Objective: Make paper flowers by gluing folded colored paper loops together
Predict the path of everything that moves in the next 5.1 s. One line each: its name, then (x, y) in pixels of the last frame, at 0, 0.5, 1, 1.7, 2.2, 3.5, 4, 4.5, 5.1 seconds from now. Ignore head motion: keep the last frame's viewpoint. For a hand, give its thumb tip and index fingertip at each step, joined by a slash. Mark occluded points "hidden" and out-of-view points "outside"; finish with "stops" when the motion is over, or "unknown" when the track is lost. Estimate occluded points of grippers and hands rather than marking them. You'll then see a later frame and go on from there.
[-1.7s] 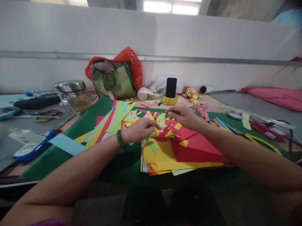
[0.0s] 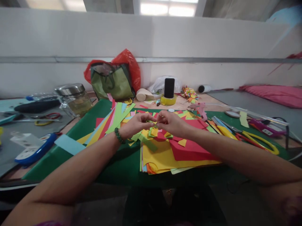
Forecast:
pink hot glue gun: (201, 110) (201, 109) (192, 115) (175, 125) (175, 124) (178, 120) (192, 104) (192, 107) (193, 107)
left hand: (156, 125)/(156, 122) (151, 148)/(163, 141) (149, 150)/(162, 140) (149, 149)/(163, 141) (149, 150)/(162, 141) (149, 150)/(163, 141) (149, 148)/(162, 142) (154, 121)/(156, 120) (153, 120)/(152, 117)
right hand: (157, 125)/(158, 122) (197, 113)/(207, 119) unknown

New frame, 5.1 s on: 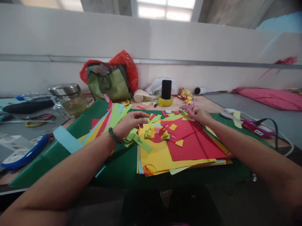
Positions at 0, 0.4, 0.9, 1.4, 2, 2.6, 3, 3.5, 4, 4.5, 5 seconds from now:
folded green paper loop: (148, 120) (148, 121) (147, 122) (150, 124) (154, 124) (155, 126) stops
left hand: (150, 121)/(150, 118) (150, 123)/(151, 121) (150, 124)/(151, 122) (154, 127)/(155, 121) (153, 128)/(154, 123) (156, 129)/(156, 121) (154, 129)/(156, 120) (149, 128)/(154, 121) (152, 124)/(150, 123) (154, 124)/(154, 122) (152, 125)/(154, 123)
right hand: (187, 115)/(194, 117) (189, 113)/(196, 119) (188, 113)/(194, 119) (166, 123)/(168, 128) (156, 127)/(158, 131) (162, 131)/(156, 133) (161, 132)/(156, 134) stops

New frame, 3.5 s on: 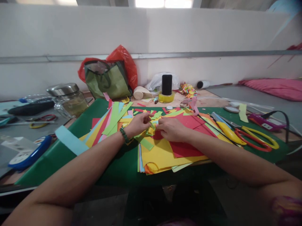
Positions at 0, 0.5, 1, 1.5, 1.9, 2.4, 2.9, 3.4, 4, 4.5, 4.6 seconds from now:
left hand: (150, 125)/(154, 118) (152, 121)/(150, 120) (154, 121)/(154, 119) (152, 122)/(154, 120) (153, 123)/(156, 122) (154, 121)/(157, 119) (153, 121)/(157, 119) (151, 116)/(151, 116) (153, 123)/(157, 115) stops
right hand: (162, 130)/(158, 133) (161, 131)/(157, 133) (162, 131)/(157, 133) (162, 131)/(158, 133) (162, 131)/(158, 134) (162, 131)/(158, 133) (162, 130)/(157, 130) (163, 127)/(159, 129) (163, 129)/(158, 131) (156, 127)/(157, 119) (157, 127)/(157, 119)

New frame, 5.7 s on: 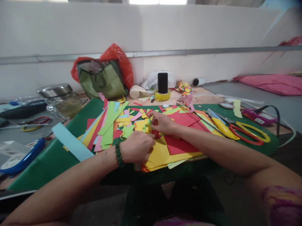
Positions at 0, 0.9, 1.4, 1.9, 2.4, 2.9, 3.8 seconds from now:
left hand: (147, 149)/(145, 151) (149, 149)/(147, 151) (130, 108)/(130, 109) (126, 110)/(126, 112) (127, 112)/(128, 112) (124, 111)/(126, 112) (128, 115)/(131, 111)
right hand: (153, 126)/(148, 119) (157, 127)/(155, 130) (158, 115)/(158, 113) (170, 100)/(167, 96) (163, 105)/(159, 104) (161, 103)/(162, 103) (172, 117)/(166, 120)

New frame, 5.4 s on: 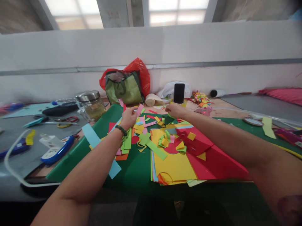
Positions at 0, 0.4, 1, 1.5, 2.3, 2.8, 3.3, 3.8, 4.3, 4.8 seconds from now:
pink hot glue gun: (206, 111) (206, 111) (206, 111) (206, 111) (206, 111) (206, 110) (224, 113) (194, 135) (188, 136) (187, 137)
folded green paper loop: hidden hidden hidden (154, 111) (171, 149) (164, 154) (164, 156) (163, 161) stops
short pink paper strip: (139, 110) (144, 121) hidden hidden hidden hidden hidden hidden hidden hidden
left hand: (136, 112)/(139, 109) (142, 116)/(144, 111) (156, 121)/(156, 118) (158, 117)/(156, 118) (170, 154)/(172, 155) (165, 159)/(174, 157) (164, 161)/(171, 160) (160, 165)/(159, 167) stops

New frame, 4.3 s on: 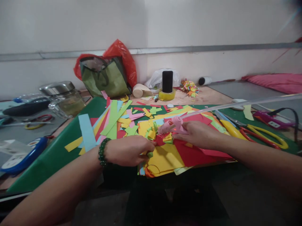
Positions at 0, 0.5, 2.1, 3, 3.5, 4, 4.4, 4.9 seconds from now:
pink hot glue gun: (173, 126) (172, 128) (197, 106) (202, 101) (201, 104) (214, 109) stops
folded green paper loop: (150, 154) (149, 153) hidden (150, 126) (152, 127) stops
right hand: (171, 134)/(187, 137) (172, 134)/(189, 137) (186, 113)/(207, 119) (194, 105)/(203, 115) (194, 111)/(203, 117) (175, 131)/(169, 131) (164, 134)/(158, 135) (164, 135)/(157, 135)

